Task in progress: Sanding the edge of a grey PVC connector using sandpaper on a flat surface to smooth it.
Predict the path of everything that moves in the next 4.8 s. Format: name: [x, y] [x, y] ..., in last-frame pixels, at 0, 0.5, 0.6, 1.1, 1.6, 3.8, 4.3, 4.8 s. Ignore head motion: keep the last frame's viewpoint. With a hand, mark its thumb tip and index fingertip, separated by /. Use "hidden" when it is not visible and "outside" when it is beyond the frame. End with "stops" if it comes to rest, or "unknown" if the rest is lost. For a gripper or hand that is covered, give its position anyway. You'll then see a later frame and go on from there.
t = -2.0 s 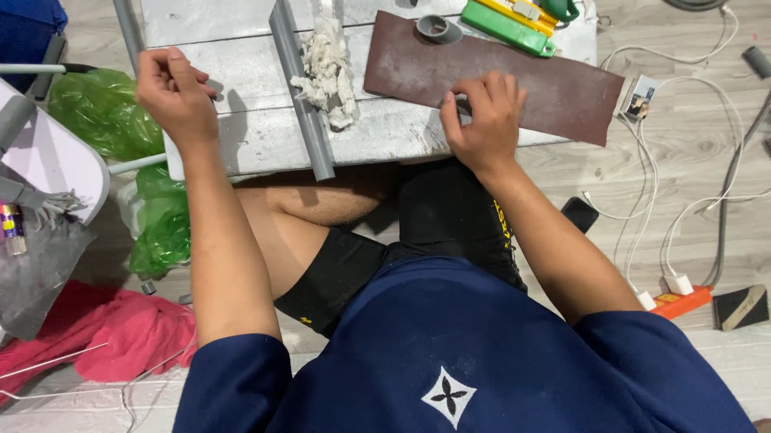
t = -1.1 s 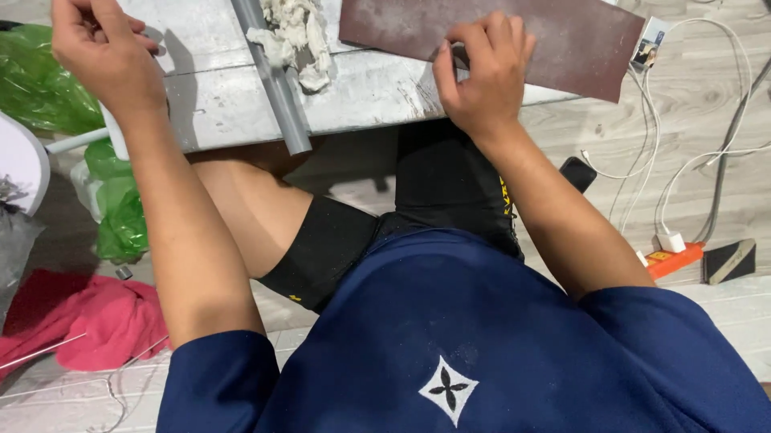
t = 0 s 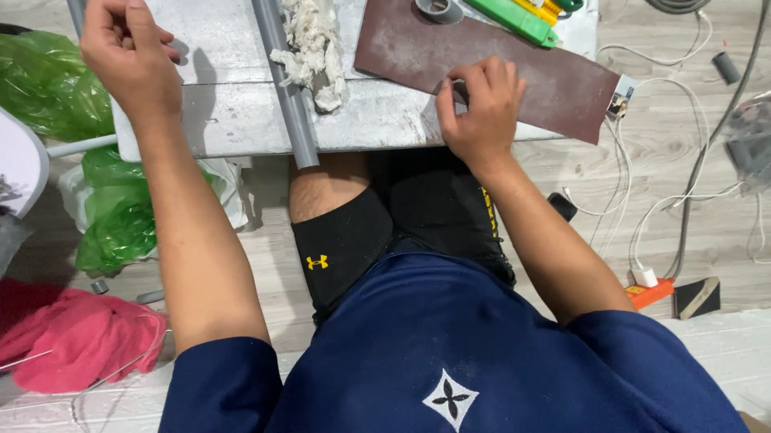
small grey PVC connector: [460, 91] [465, 97] [465, 95] [461, 93] [469, 98] [462, 92] [490, 86] [497, 93]
right hand: [448, 83]/[452, 81] [452, 84]/[457, 83] [452, 85]/[457, 83] [446, 86]/[457, 83] [455, 82]/[459, 83] [445, 76]/[449, 72] [475, 76]/[480, 75] [485, 69]/[483, 76]

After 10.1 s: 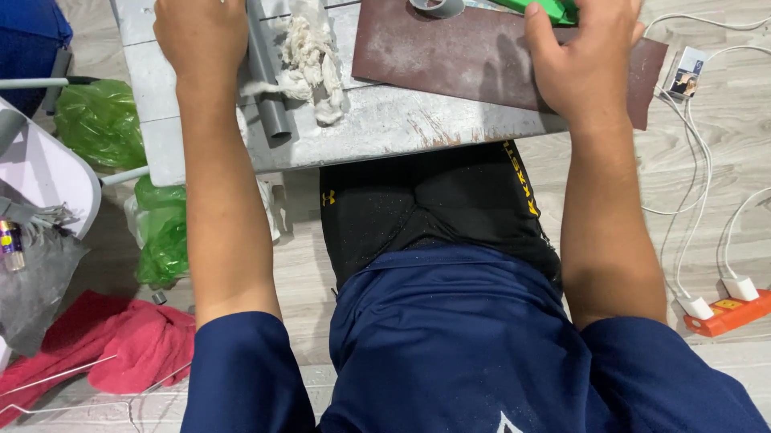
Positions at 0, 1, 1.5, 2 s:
right hand: [536, 11]/outside [544, 15]/[548, 0] outside outside

